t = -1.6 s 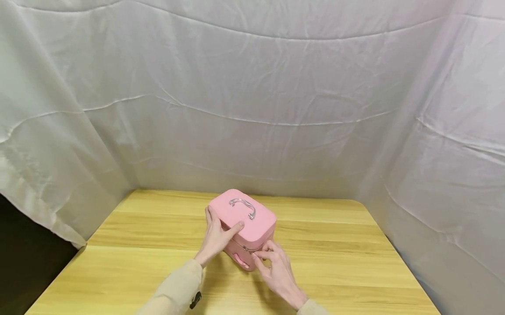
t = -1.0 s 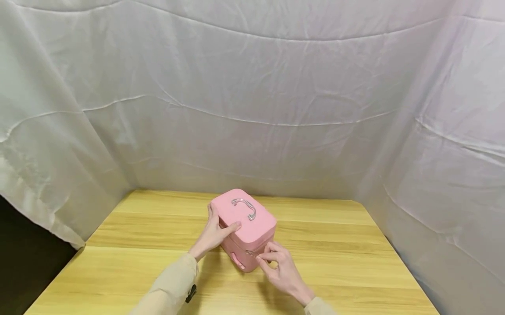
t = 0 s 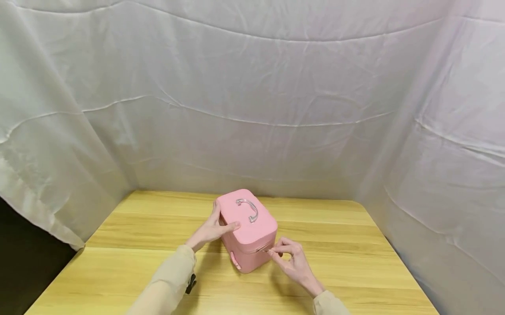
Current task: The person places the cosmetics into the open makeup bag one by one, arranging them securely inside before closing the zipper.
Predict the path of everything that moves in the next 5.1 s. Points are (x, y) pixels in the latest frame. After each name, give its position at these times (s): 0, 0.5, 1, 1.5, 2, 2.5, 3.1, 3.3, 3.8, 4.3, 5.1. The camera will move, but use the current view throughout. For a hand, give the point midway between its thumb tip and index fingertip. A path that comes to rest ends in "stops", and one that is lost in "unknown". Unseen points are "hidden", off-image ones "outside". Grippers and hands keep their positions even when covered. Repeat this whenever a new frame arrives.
left hand: (230, 210) (232, 215) (237, 218) (238, 215) (236, 215) (236, 216) (238, 214) (240, 218) (239, 221) (238, 217) (239, 215)
right hand: (270, 254) (270, 252) (266, 255) (264, 256) (261, 258) (266, 257) (278, 255) (278, 255) (274, 256) (266, 258) (260, 260)

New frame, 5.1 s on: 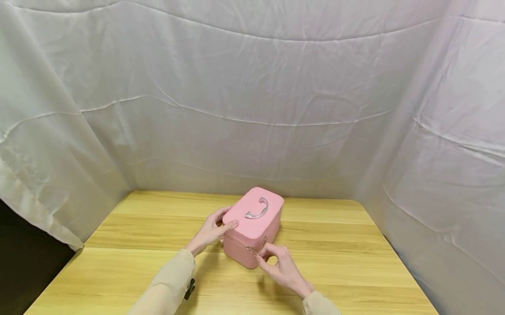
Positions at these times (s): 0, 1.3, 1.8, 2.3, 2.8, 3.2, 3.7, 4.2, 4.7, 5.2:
right hand: (259, 260) (275, 250) (277, 247) (277, 249) (278, 250) (277, 241) (275, 231) (273, 229) (273, 229) (271, 225)

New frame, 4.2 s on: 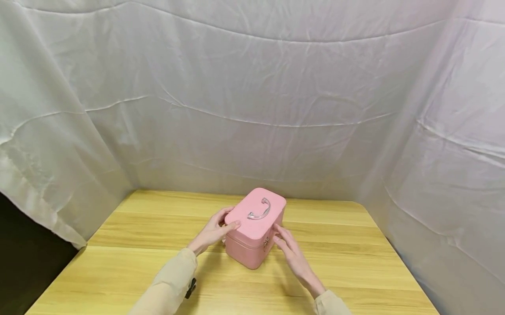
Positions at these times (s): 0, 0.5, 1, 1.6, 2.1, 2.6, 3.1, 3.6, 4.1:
left hand: (240, 215) (239, 218) (235, 217) (235, 213) (230, 205) (228, 202) (227, 203) (226, 208) (220, 212)

